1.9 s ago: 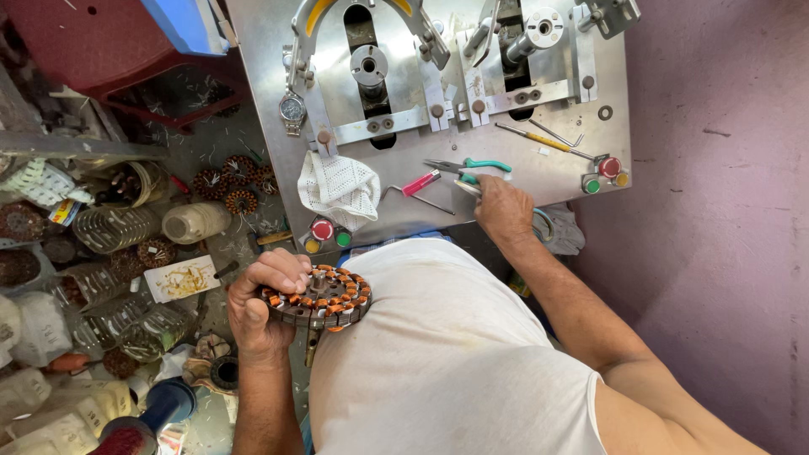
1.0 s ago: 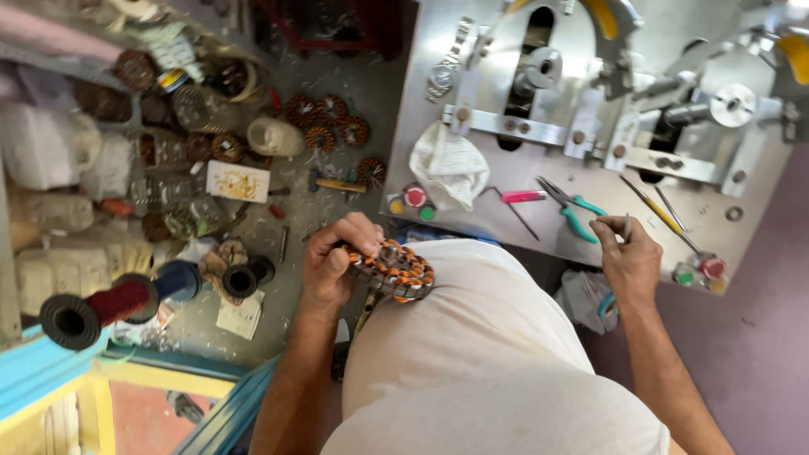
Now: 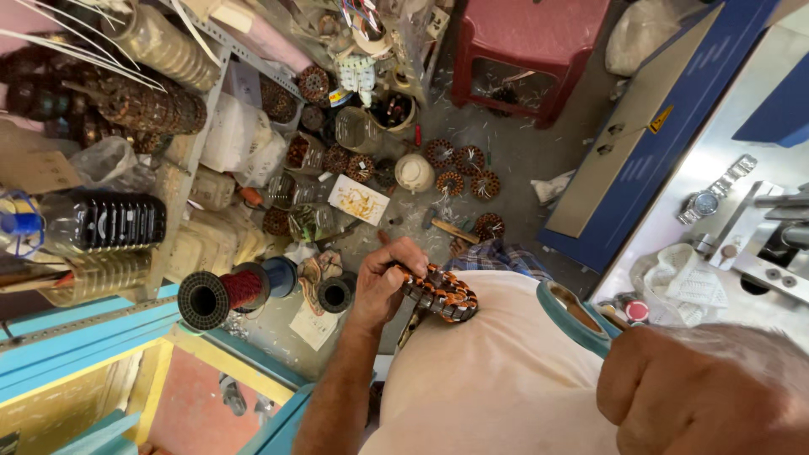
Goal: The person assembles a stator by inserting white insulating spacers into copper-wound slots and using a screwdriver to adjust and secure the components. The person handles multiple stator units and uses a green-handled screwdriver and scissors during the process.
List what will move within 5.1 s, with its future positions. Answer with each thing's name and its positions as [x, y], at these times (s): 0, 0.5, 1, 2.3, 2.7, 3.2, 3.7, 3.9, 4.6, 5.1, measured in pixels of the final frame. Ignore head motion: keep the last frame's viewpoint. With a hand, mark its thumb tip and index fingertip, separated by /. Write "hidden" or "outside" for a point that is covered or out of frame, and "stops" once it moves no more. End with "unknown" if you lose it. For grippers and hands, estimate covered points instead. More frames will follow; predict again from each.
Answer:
copper-wound stator with long shaft: [439, 292] [434, 265] [449, 129] outside outside outside outside outside outside outside
blue-handled scissors: [582, 322] [614, 214] outside outside outside outside outside outside outside outside
left hand: [393, 277]/[416, 274] [388, 248]/[412, 245] [440, 126]/[442, 123] outside outside outside outside outside outside outside
right hand: outside/[737, 442] [654, 290]/[651, 258] outside outside outside outside outside outside outside outside

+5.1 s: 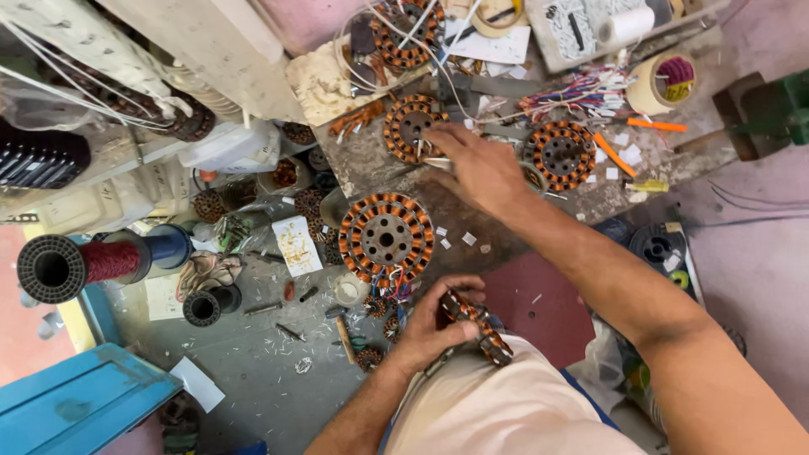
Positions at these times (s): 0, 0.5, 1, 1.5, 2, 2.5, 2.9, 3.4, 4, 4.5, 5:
copper-wound stator with long shaft: [477, 327] [511, 258] [514, 227] [516, 230] [511, 229] [510, 228] [508, 231] [502, 237] [515, 237] [556, 210] [583, 234]
blue-handled scissors: [496, 172] [585, 297] [563, 276] [554, 317] hidden hidden hidden [558, 407] [606, 259] [610, 208] [616, 222]
left hand: [474, 330]/[475, 284] [513, 258]/[508, 213] [523, 226]/[521, 181] [523, 237]/[505, 197] [525, 267]/[510, 187] [523, 269]/[510, 188] [521, 271]/[509, 193] [517, 271]/[503, 197] [535, 271]/[513, 197] [572, 254]/[552, 171] [588, 266]/[590, 198]
right hand: [430, 177]/[431, 133] [536, 300]/[541, 272] [526, 265]/[538, 247] [527, 282]/[528, 280] [477, 358]/[477, 359] [495, 451]/[493, 445] outside [536, 401]/[548, 379] [590, 264]/[584, 241] [592, 223]/[582, 206] [598, 218]/[590, 205]

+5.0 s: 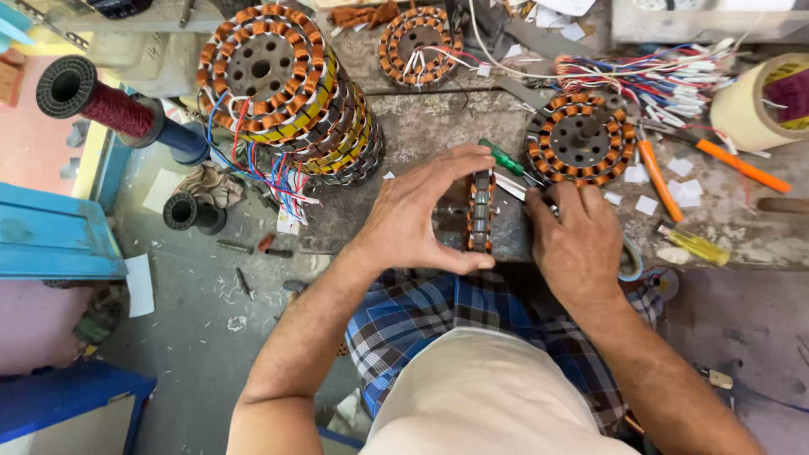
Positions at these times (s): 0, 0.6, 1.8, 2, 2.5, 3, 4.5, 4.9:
copper-wound stator with long shaft: [479, 211] [466, 195] [443, 208] [445, 211] [443, 213] [443, 217] stops
blue-handled scissors: [556, 217] [538, 205] [586, 59] stops
dark copper-wound stator with shaft: [580, 140] [580, 140] [507, 119] [511, 118] [511, 114] [511, 94] [521, 117] [521, 117]
left hand: [486, 261]/[489, 157] [480, 255]/[449, 157] [430, 215]/[443, 157] [429, 214]/[444, 157] [428, 223]/[443, 166] [429, 228]/[444, 171] [432, 219]/[444, 172] [432, 220]/[444, 173]
right hand: [538, 212]/[529, 193] [543, 227]/[530, 191] [517, 146]/[525, 119] [497, 170]/[501, 158] [502, 172]/[512, 156] [492, 160]/[477, 151] [473, 210]/[461, 196] [470, 215]/[460, 202]

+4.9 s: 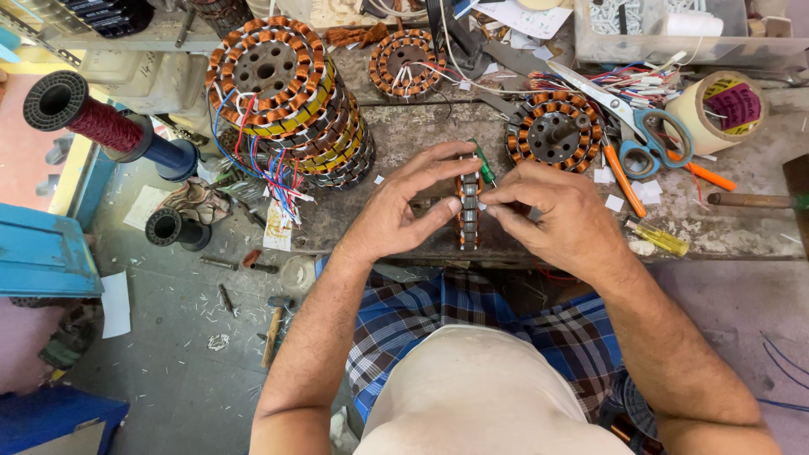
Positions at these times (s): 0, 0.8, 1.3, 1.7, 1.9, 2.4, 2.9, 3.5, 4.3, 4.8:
small white insulating spacer: [482, 206] [501, 202] [513, 214] [520, 223] [512, 220] [485, 209] [484, 204] [484, 207] [483, 205] hidden
right hand: [492, 214]/[486, 199] [511, 213]/[501, 177] [514, 224]/[517, 210] [517, 234]/[518, 206] [512, 226]/[509, 208] [494, 222]/[495, 199] [489, 218]/[495, 205] stops

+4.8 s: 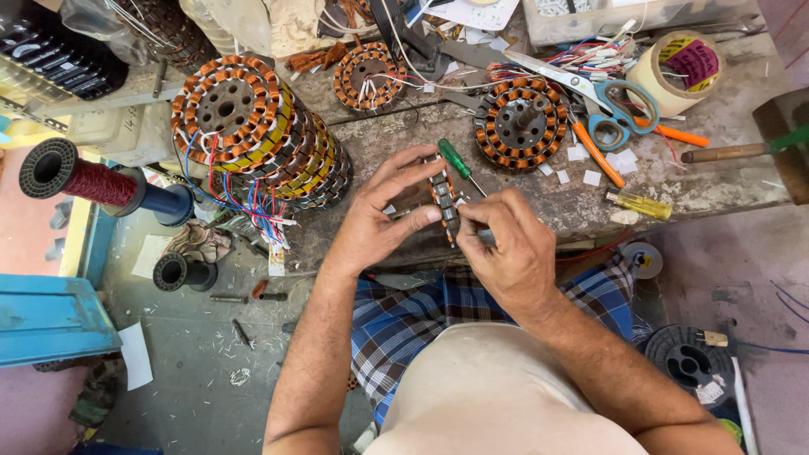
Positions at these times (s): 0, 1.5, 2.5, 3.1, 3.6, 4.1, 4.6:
copper-wound stator with long shaft: [445, 206] [445, 208] [433, 191] [436, 194] stops
left hand: [441, 220]/[442, 165] [440, 219]/[445, 165] [452, 216]/[427, 171] [449, 227]/[433, 181] stops
right hand: [462, 219]/[467, 207] [466, 217]/[467, 202] [459, 216]/[447, 195] [461, 209]/[456, 197] [460, 211]/[455, 202] stops

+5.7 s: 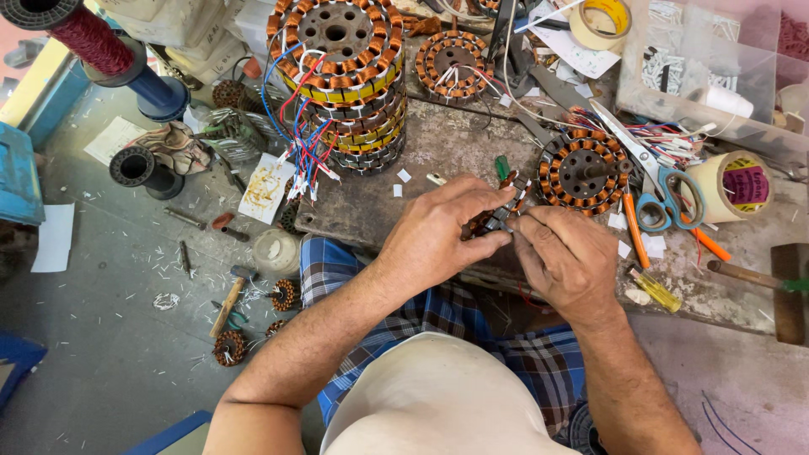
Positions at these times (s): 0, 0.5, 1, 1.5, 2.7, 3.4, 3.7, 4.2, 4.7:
copper-wound stator with long shaft: [504, 211] [504, 209] [505, 205] [502, 209] [506, 206] [511, 193] [508, 206] stops
left hand: [504, 244]/[512, 192] [506, 238]/[513, 188] [506, 238]/[512, 188] [503, 241]/[510, 190] [507, 234]/[515, 189] [522, 230]/[514, 178] [496, 215]/[502, 182] [491, 224]/[495, 207] [491, 221]/[495, 208]
right hand: [511, 229]/[519, 220] [513, 224]/[517, 217] [516, 227]/[518, 217] [514, 233]/[518, 222] [521, 227]/[522, 219] [531, 221]/[539, 197] [525, 221]/[531, 204] [520, 228]/[524, 214] [528, 225]/[528, 211]

